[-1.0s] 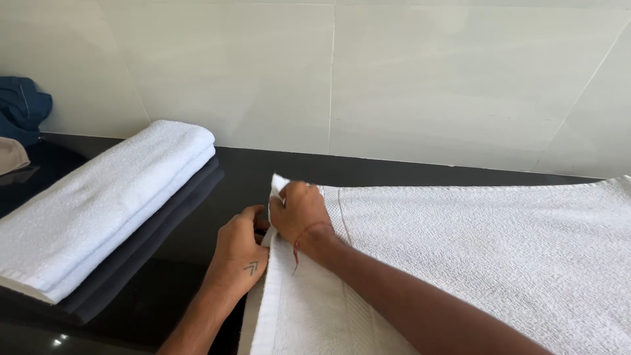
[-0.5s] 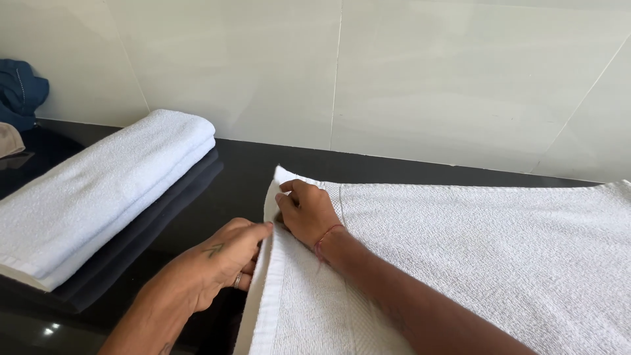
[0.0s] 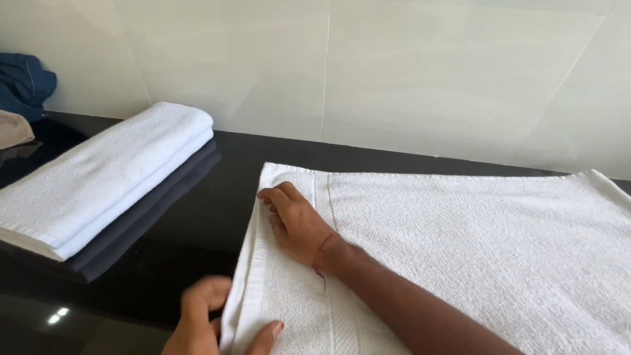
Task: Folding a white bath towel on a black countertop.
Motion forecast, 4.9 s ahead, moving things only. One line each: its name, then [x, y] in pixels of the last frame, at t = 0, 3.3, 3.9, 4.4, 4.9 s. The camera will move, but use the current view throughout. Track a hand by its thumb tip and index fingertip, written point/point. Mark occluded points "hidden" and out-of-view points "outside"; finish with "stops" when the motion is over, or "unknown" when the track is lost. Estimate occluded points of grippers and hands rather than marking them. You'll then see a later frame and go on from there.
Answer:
right hand: [273, 213]/[261, 196] [259, 191]/[258, 198] [334, 198]/[339, 179] [389, 188]/[396, 176] [397, 187]/[401, 182]

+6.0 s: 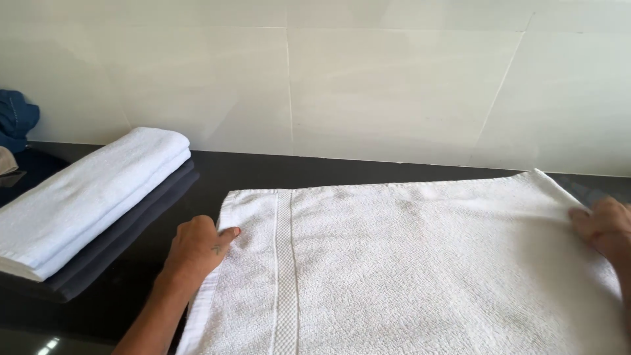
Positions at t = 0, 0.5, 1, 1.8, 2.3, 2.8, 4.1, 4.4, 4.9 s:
white bath towel with woven band: [406, 271] [389, 251] [392, 252] [384, 241] [392, 240] [389, 238] [375, 238] stops
left hand: [240, 232]/[213, 247] [219, 207]/[206, 193] [229, 181]/[217, 176] [234, 190]/[222, 178] [220, 198]/[200, 201] [217, 201]/[192, 209] [240, 248]/[219, 230] [258, 276]/[233, 230] [344, 214]/[319, 182]
right hand: [570, 211]/[588, 207] [572, 220]/[583, 221] [561, 202]/[572, 204] [546, 206]/[557, 191] [576, 217]/[597, 228] [599, 246]/outside [542, 274]/[564, 251] [558, 278]/[575, 247] [392, 210]/[401, 185]

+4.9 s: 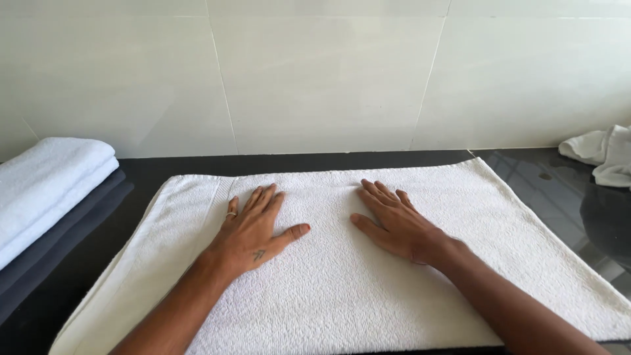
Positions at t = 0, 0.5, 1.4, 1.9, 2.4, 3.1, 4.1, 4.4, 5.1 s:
left hand: [306, 230]/[275, 193] [260, 202]/[233, 178] [246, 196]/[227, 172] [238, 188]/[222, 173] [278, 193]/[257, 174] [352, 189]/[356, 177] [390, 177]/[374, 162] [406, 189]/[377, 161] [353, 199]/[325, 167]
right hand: [357, 219]/[364, 188] [439, 188]/[451, 171] [443, 180]/[453, 163] [422, 174]/[421, 158] [389, 197]/[373, 178] [397, 188]/[391, 179] [404, 183]/[412, 165] [426, 178]/[430, 160] [466, 172]/[477, 159]

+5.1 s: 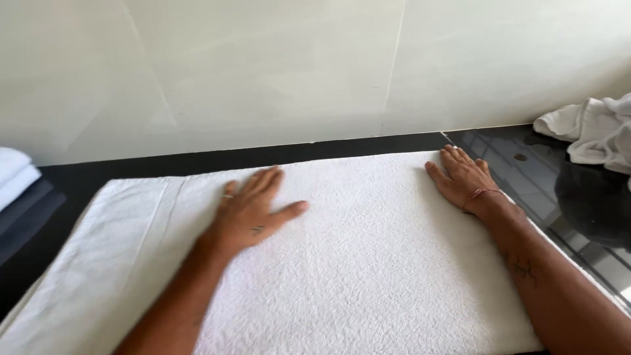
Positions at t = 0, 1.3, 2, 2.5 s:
left hand: [304, 207]/[275, 171] [238, 270]/[190, 235] [221, 345]/[221, 282] outside
right hand: [430, 166]/[443, 150] [348, 261]/[356, 216] [493, 295]/[482, 258] outside

